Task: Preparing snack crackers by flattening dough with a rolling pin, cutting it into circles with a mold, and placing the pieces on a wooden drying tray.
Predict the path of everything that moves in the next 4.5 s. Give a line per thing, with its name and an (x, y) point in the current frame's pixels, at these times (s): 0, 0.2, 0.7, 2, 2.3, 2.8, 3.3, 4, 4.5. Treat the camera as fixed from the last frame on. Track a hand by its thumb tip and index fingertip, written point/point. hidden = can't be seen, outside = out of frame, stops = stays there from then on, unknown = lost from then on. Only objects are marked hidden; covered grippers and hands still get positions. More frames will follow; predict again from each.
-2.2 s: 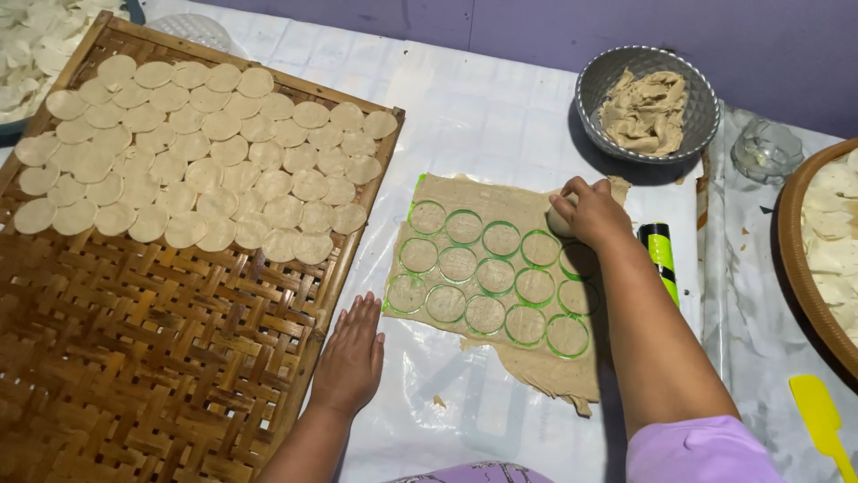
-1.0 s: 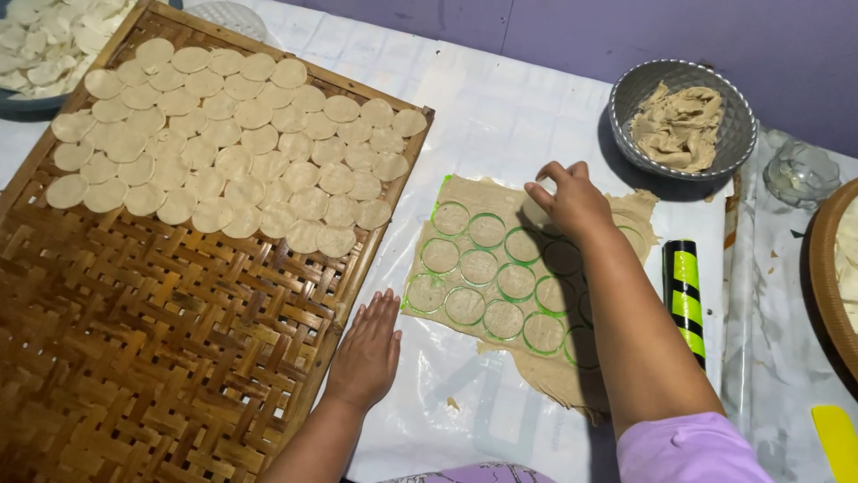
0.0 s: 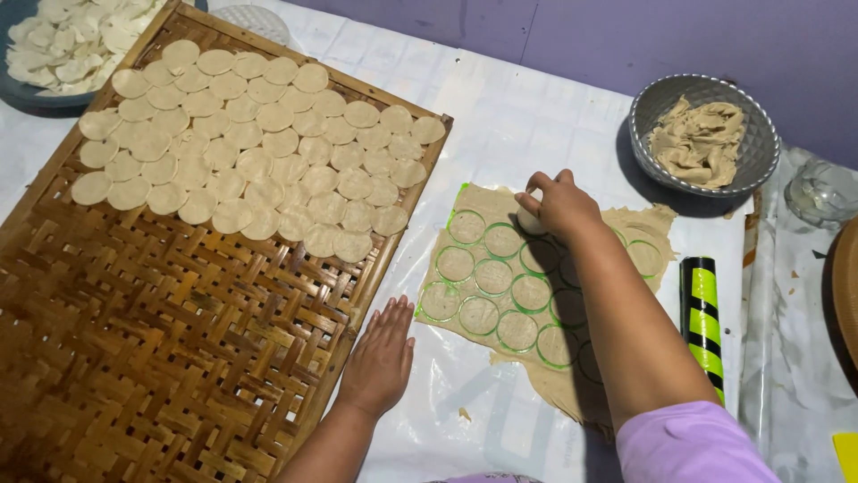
clear round dough cutter: (532, 217) (502, 206) (494, 210) (554, 168) stops
yellow spatula: (847, 453) (847, 453) (847, 453) (847, 453) (847, 453) (847, 453) (847, 453) outside (616, 457)
dough scrap strip: (563, 392) (563, 392) (563, 392) (563, 392) (563, 392) (563, 392) (563, 392) (563, 392) (586, 383)
left hand: (411, 341)/(408, 305) (412, 341)/(408, 305) (412, 342)/(408, 305) (407, 342)/(407, 305) (408, 342)/(407, 304) (410, 341)/(407, 304) (415, 345)/(414, 308) (581, 432)/(583, 386) (604, 446)/(623, 410)
right hand: (518, 194)/(531, 194) (489, 184)/(502, 182) (481, 195)/(493, 189) (697, 384)/(711, 357) (672, 405)/(686, 386) (671, 401)/(689, 384) (825, 472)/(819, 457) outside outside

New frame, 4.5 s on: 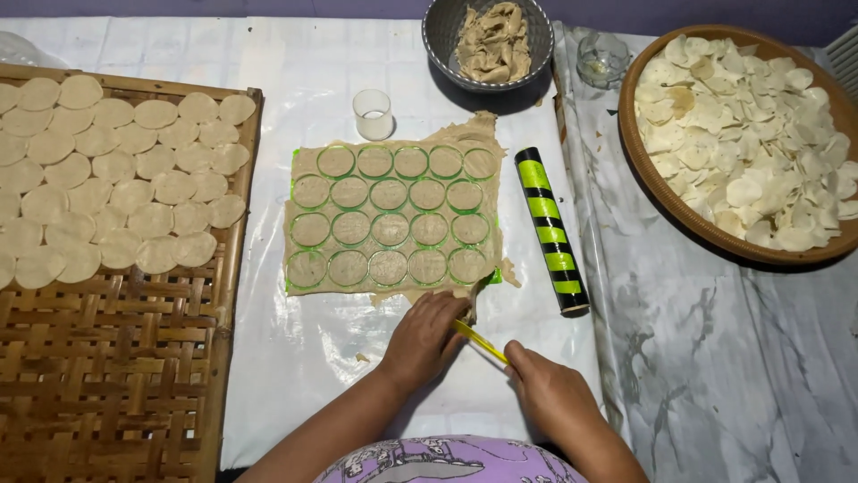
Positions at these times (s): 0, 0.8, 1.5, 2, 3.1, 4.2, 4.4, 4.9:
yellow spatula: (485, 345) (514, 261) (514, 238) (521, 203) (515, 174) (468, 249) (471, 319) (445, 330)
dough scrap strip: (463, 299) (449, 298) (415, 321) (412, 320) (409, 319) (405, 321) (402, 323) (383, 348)
ragged dough scrap: (473, 131) (473, 131) (473, 131) (475, 140) (474, 146) (411, 127) stops
left hand: (463, 338)/(465, 302) (459, 328)/(466, 318) (376, 372)/(388, 336) (377, 364)/(384, 332) (374, 360)/(381, 327) (375, 360)/(378, 333) (374, 366)/(377, 338) (378, 366)/(370, 339)
right hand: (510, 376)/(516, 367) (529, 292)/(519, 263) (520, 269)/(514, 241) (520, 216)/(524, 208) (524, 196)/(517, 180) (494, 263)/(500, 280) (495, 329)/(503, 345) (466, 346)/(472, 348)

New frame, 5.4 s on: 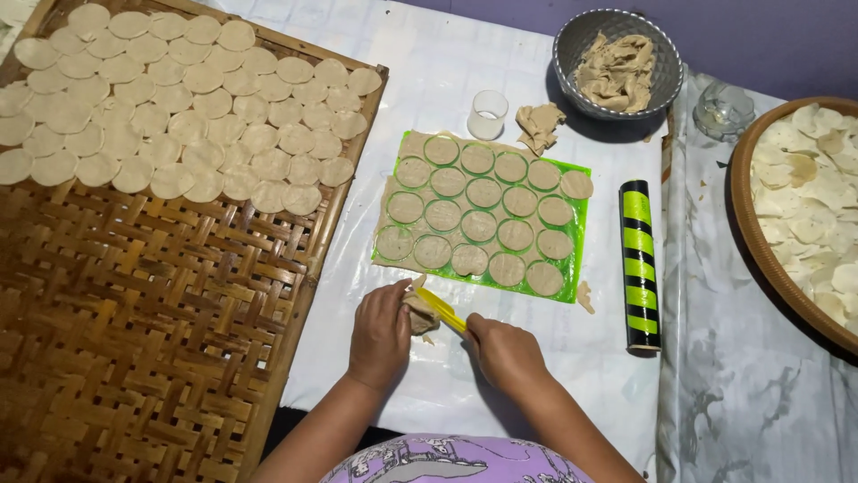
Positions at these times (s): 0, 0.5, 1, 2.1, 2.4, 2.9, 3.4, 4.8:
yellow spatula: (445, 313) (428, 309) (434, 326) (566, 128) (542, 128) (596, 243) (591, 314) (584, 297)
dough scrap strip: (421, 313) (405, 315) (415, 296) (554, 92) (540, 116) stops
left hand: (404, 308)/(410, 282) (423, 331)/(402, 286) (416, 312)/(410, 271) (406, 295)/(384, 250) (406, 295)/(381, 251) (409, 294)/(385, 251) (409, 297)/(386, 257) (466, 299)/(467, 273)
right hand: (468, 334)/(470, 338) (446, 328)/(445, 331) (452, 341)/(439, 345) (574, 158)/(572, 131) (551, 162)/(550, 141) (604, 283)/(602, 248) (606, 349)/(599, 323) (600, 338)/(591, 310)

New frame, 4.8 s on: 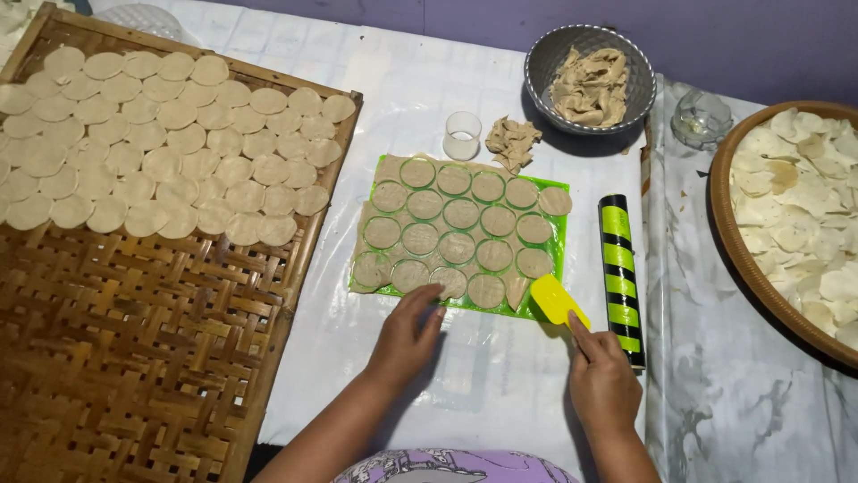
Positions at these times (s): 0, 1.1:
yellow spatula: (563, 307) (576, 324)
left hand: (441, 316)/(441, 290) (471, 325)/(477, 314)
right hand: (581, 349)/(570, 321) (502, 302)/(516, 298)

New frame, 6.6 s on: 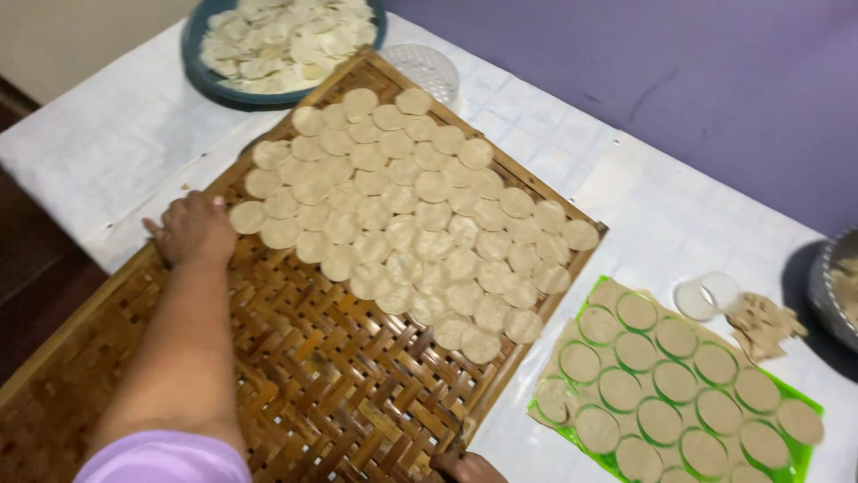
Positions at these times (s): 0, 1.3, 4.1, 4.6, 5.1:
yellow spatula: hidden outside hidden (538, 455) outside
woven bamboo drying tray: (315, 322) (343, 281) stops
round dough piece: hidden (749, 479) (381, 81) (365, 89) (365, 89)
left hand: (217, 198)/(194, 197) (522, 432)/(504, 370) (366, 69)/(368, 73) (503, 287)/(500, 258) (548, 419)/(556, 389)
right hand: (428, 482)/(434, 472) outside unknown

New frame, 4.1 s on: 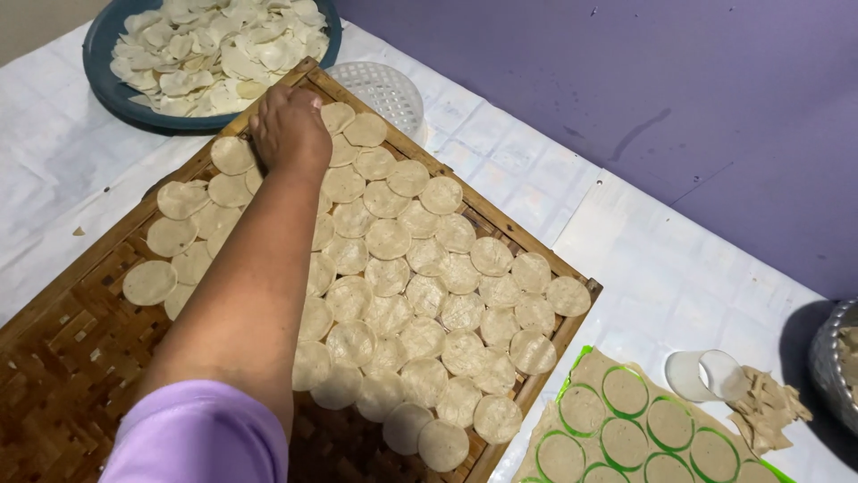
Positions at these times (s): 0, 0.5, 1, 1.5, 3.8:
round dough piece: (334, 118) (314, 126) stops
round dough piece: outside outside outside outside (234, 126)
left hand: (313, 105)/(316, 109) (478, 415)/(476, 378) outside outside (294, 190)/(247, 140)

